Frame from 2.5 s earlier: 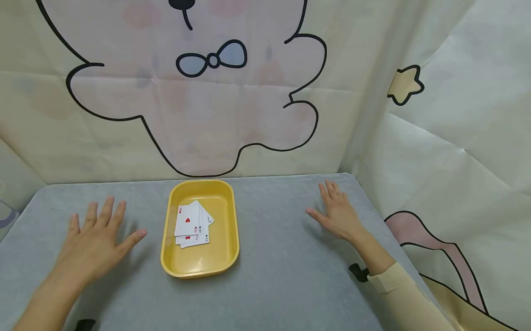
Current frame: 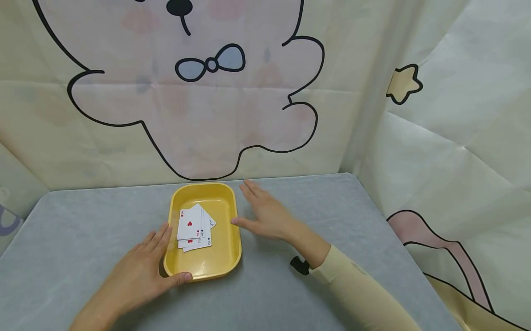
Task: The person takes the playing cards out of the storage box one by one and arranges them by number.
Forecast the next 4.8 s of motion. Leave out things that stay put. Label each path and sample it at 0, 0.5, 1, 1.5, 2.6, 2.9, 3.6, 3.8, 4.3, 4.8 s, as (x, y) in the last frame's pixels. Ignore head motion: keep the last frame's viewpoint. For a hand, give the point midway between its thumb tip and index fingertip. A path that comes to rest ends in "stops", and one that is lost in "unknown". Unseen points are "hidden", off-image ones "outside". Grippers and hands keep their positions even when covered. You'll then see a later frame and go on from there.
ace of hearts playing card: (190, 223) (190, 223) (190, 223) (190, 223) (189, 223) (189, 223) (189, 224) (189, 223) (189, 214) (194, 204)
right hand: (239, 202) (219, 204) (200, 208) (187, 214) (186, 223) (187, 224) (188, 225) (187, 224) (186, 216) (191, 206)

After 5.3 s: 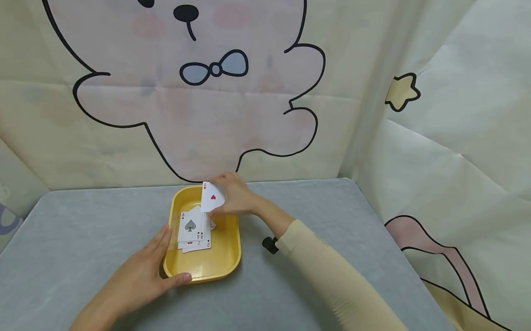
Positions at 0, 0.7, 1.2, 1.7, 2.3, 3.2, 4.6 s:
ace of hearts playing card: (213, 197) (234, 191) (248, 195) (252, 201) (253, 206) stops
right hand: (211, 198) (233, 192) (246, 196) (251, 201) (252, 207) (253, 205) (229, 195)

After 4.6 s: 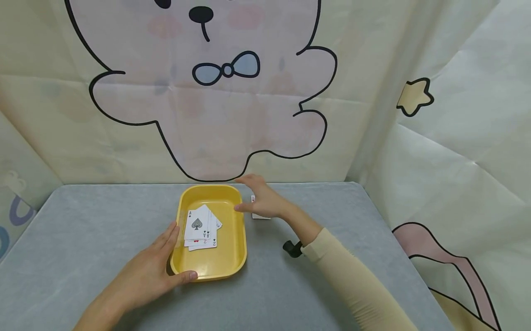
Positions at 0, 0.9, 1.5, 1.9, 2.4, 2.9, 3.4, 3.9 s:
right hand: (237, 195) (207, 205) (194, 213) (193, 218) (194, 224) stops

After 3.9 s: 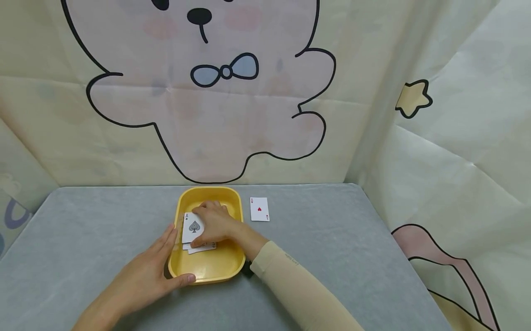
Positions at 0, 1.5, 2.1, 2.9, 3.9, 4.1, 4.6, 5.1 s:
ace of spades playing card: (194, 227) (209, 209) (227, 203) (256, 195) (280, 203) (280, 205) stops
right hand: (193, 229) (207, 209) (226, 204) (256, 195) (281, 203) (282, 205) stops

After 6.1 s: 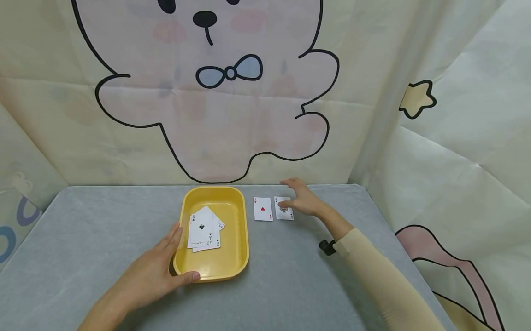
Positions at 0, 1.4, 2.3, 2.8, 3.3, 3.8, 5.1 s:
right hand: (283, 194) (245, 196) (210, 209) (198, 214) (195, 225) (196, 231) (197, 230)

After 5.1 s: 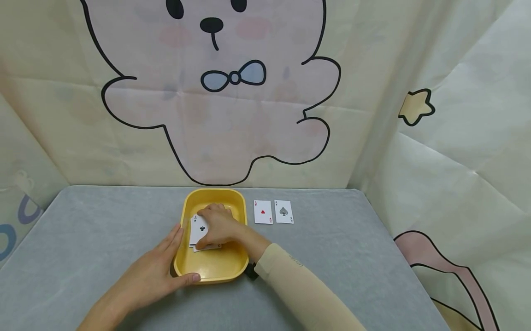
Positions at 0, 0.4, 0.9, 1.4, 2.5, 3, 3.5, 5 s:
ace of clubs playing card: (202, 228) (203, 224) (211, 221) (226, 215) (267, 200) (283, 200) (294, 201) (303, 211)
right hand: (198, 231) (199, 227) (206, 223) (222, 216) (264, 201) (282, 200) (293, 202) (304, 213)

